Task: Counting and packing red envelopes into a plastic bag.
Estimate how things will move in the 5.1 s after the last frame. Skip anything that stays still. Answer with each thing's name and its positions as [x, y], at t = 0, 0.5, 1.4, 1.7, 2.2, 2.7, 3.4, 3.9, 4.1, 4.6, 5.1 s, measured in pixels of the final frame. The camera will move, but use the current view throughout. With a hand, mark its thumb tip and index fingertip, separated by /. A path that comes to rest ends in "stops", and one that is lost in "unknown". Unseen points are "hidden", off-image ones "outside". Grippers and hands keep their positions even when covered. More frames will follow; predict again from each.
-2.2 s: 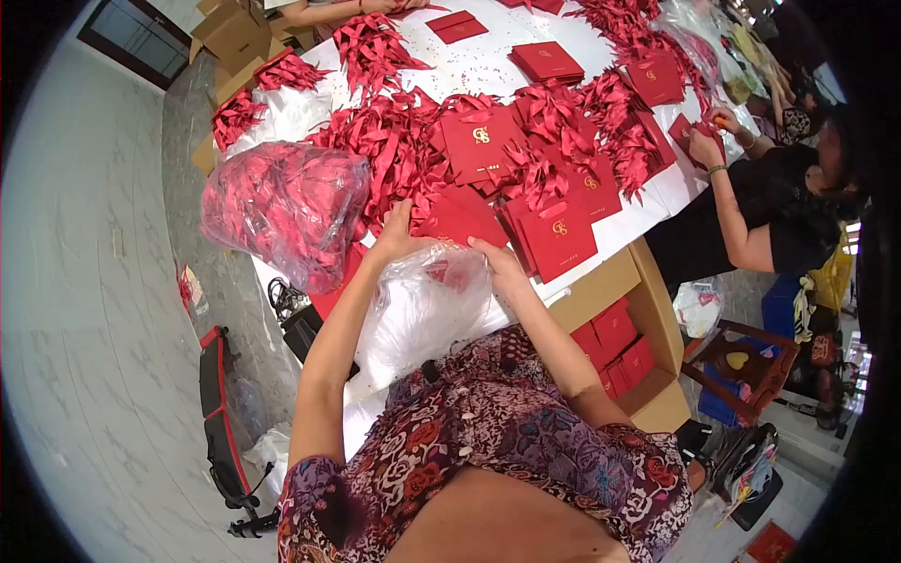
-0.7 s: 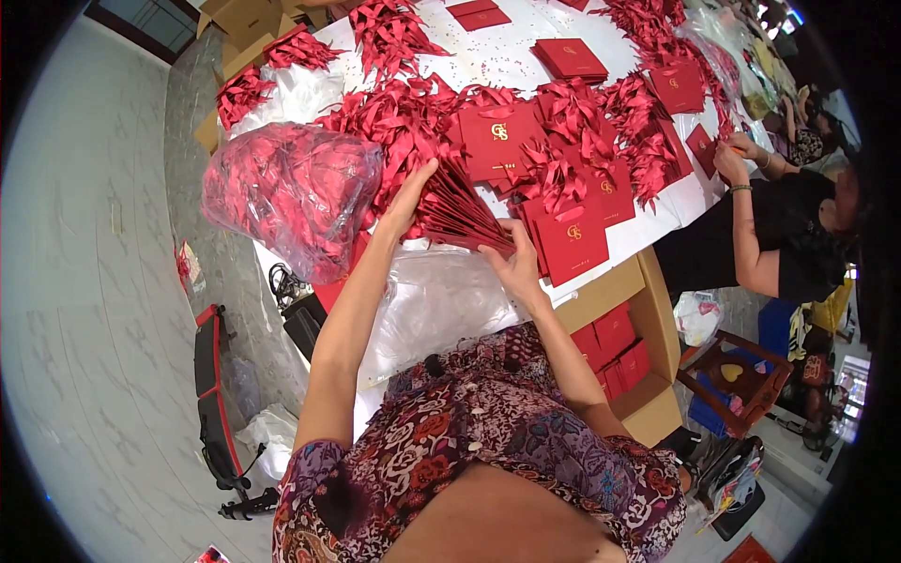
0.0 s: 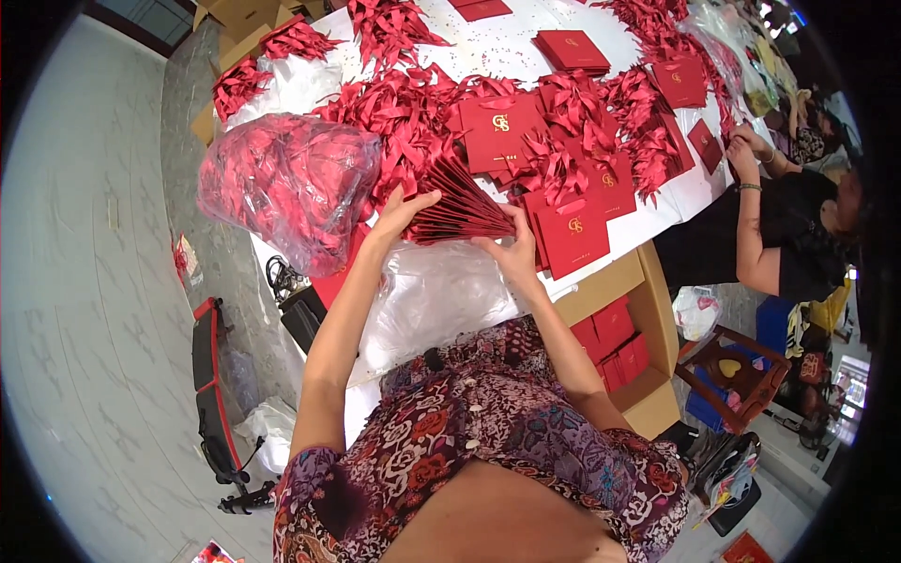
left hand: [436, 193]/[415, 185] [461, 203]/[448, 173] [432, 210]/[421, 196] [443, 213]/[428, 203] [444, 205]/[434, 191] [447, 174]/[456, 162] [433, 164]/[444, 165] [441, 163]/[455, 156] [434, 173]/[446, 161] [461, 246]/[450, 177] [467, 251]/[446, 175]
right hand: [475, 240]/[493, 209] [483, 236]/[500, 213] [482, 238]/[503, 213] [479, 239]/[503, 212] [509, 219]/[508, 209] [509, 221]/[509, 209] [490, 222]/[496, 206] [473, 248]/[493, 208] stops

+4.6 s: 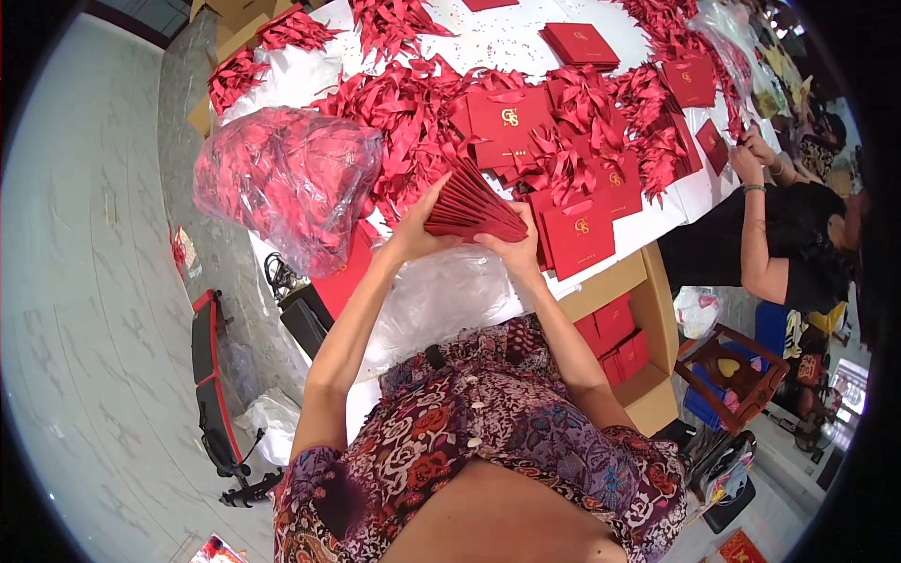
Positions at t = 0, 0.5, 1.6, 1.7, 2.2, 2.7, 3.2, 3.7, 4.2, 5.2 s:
left hand: [462, 244]/[452, 173] [469, 250]/[447, 171] [467, 237]/[454, 166] [468, 235]/[454, 167] [455, 183]/[457, 164] [459, 195]/[449, 163] [456, 237]/[449, 155] stops
right hand: [476, 237]/[498, 206] [474, 241]/[498, 208] [475, 244]/[500, 206] [475, 245]/[501, 206] [476, 245]/[502, 208] [475, 240]/[497, 208] [473, 231]/[493, 201] [471, 237]/[491, 206] [504, 245]/[534, 221] [512, 244]/[527, 233]

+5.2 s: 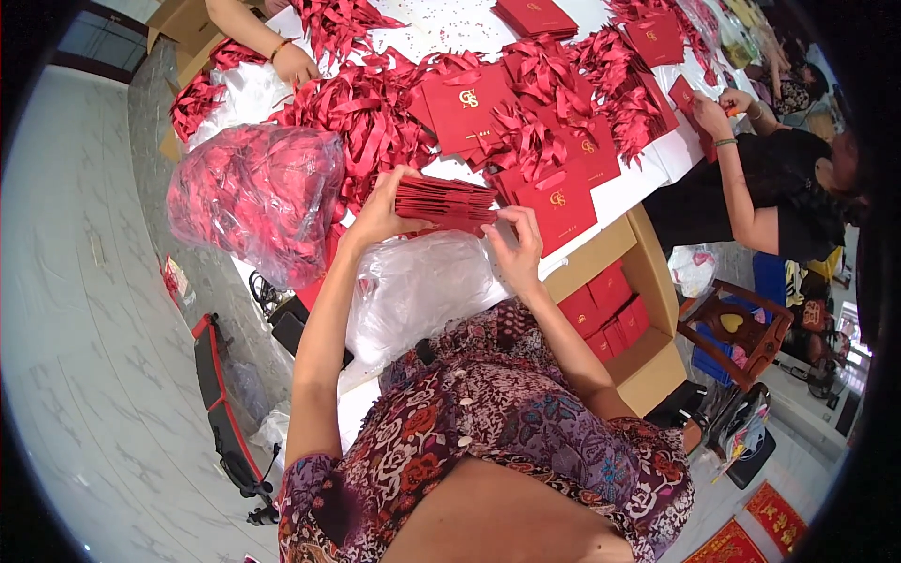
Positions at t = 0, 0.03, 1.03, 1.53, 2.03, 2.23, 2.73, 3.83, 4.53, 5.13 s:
stack of red paper gift bags: [445, 203] [445, 203] [447, 202] [442, 200] [442, 191] [439, 162] [366, 182] [399, 225] [407, 223] [406, 223]
left hand: [427, 226]/[420, 179] [427, 225]/[420, 179] [424, 226]/[417, 180] [439, 216]/[426, 181] [424, 199]/[387, 163] [386, 192]/[352, 181] [341, 200]/[345, 177] [372, 242]/[370, 223] stops
right hand: [487, 227]/[501, 215] [487, 226]/[502, 214] [482, 228]/[498, 203] [466, 215]/[468, 181] [463, 200]/[471, 169] [463, 163]/[479, 130] [413, 93]/[408, 101] [374, 44]/[386, 48] [365, 21]/[368, 24] [355, 21]/[357, 14]

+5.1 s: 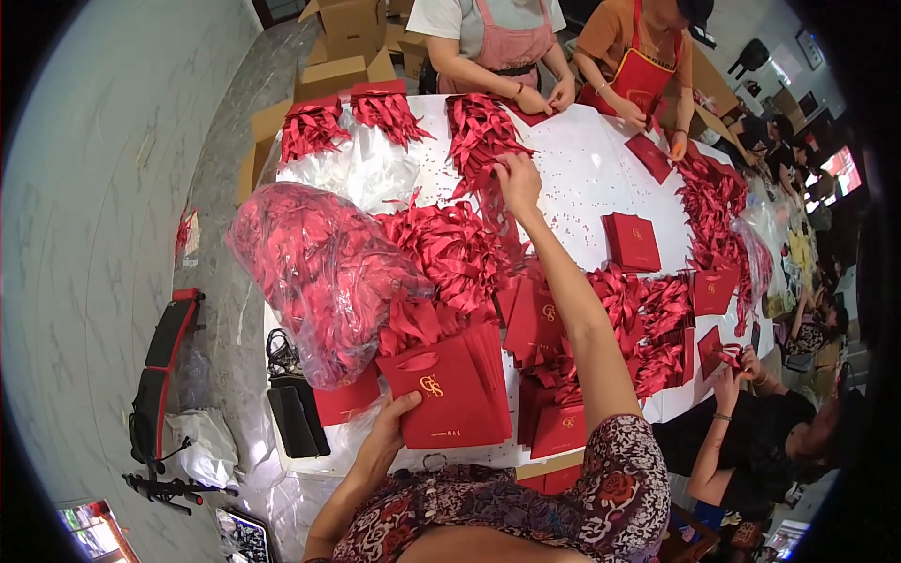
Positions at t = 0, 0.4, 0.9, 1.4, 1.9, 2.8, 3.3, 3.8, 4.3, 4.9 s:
stack of red paper gift bags: [446, 390] [451, 397] [451, 397] [454, 400] [458, 410] [453, 407] [447, 442] [426, 457] [446, 448] [426, 433]
single red paper gift bag: hidden hidden hidden [487, 167] [478, 185] [570, 397] [454, 455] [466, 453] [447, 458] [450, 422]
left hand: [417, 393]/[419, 368] [422, 399]/[429, 375] [425, 400]/[431, 378] [425, 403]/[430, 383] [431, 414]/[438, 396] [434, 408]/[434, 388] [431, 430]/[445, 416] [425, 440]/[437, 427] [417, 424]/[431, 419] [405, 400]/[425, 397]
right hand: [496, 166]/[501, 159] [486, 168]/[489, 159] [489, 169]/[492, 165] [517, 176]/[514, 168] [517, 195]/[516, 187] [623, 358]/[625, 352] [520, 434]/[517, 437] [522, 431]/[522, 428] [504, 441]/[501, 437] [490, 426]/[483, 419]

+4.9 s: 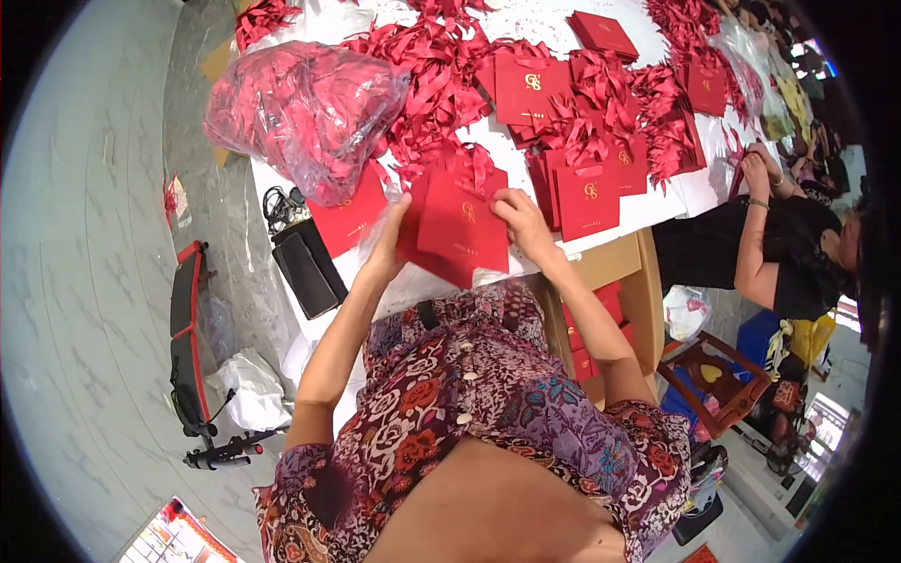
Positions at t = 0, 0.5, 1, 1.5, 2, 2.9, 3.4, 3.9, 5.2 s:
stack of red paper gift bags: [443, 236] [444, 235] [454, 234] [438, 211] [476, 168] [492, 181] [486, 188] [493, 192] [486, 188]
single red paper gift bag: [466, 221] [455, 231] [464, 233] [443, 221] hidden hidden hidden hidden hidden
left hand: [410, 198]/[433, 199] [434, 221]/[419, 204] [441, 218]/[425, 199] [412, 218]/[419, 203] [460, 205]/[453, 175] [479, 173]/[466, 148] [455, 152]/[451, 137] [481, 171]/[476, 143] [462, 148]/[467, 131]
right hand: [510, 218]/[500, 208] [507, 203]/[500, 186] [473, 194]/[482, 177] [524, 212]/[528, 183] [504, 185]/[511, 162] [490, 214]/[510, 181] [496, 219]/[514, 189] [493, 220]/[516, 189] [487, 218]/[519, 186]

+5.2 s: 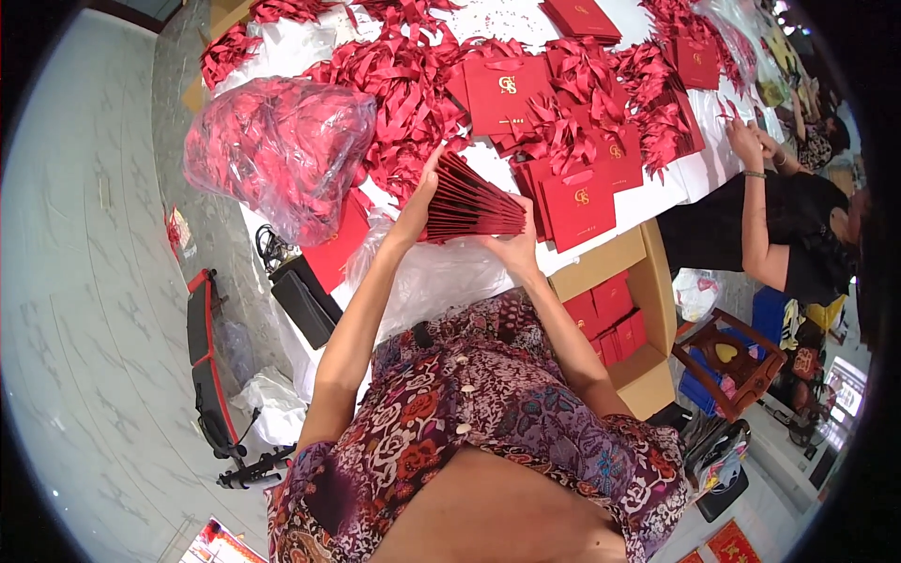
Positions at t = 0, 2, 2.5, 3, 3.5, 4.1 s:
left hand: [436, 170]/[442, 146] [458, 226]/[455, 163] [457, 229]/[451, 164] [459, 224]/[453, 153] [467, 229]/[437, 156] [435, 215]/[410, 178]
right hand: [474, 234]/[503, 196] [481, 186]/[484, 181] [490, 155]/[494, 164] [470, 219]/[478, 184] [471, 224]/[476, 180] [505, 181]/[508, 158]

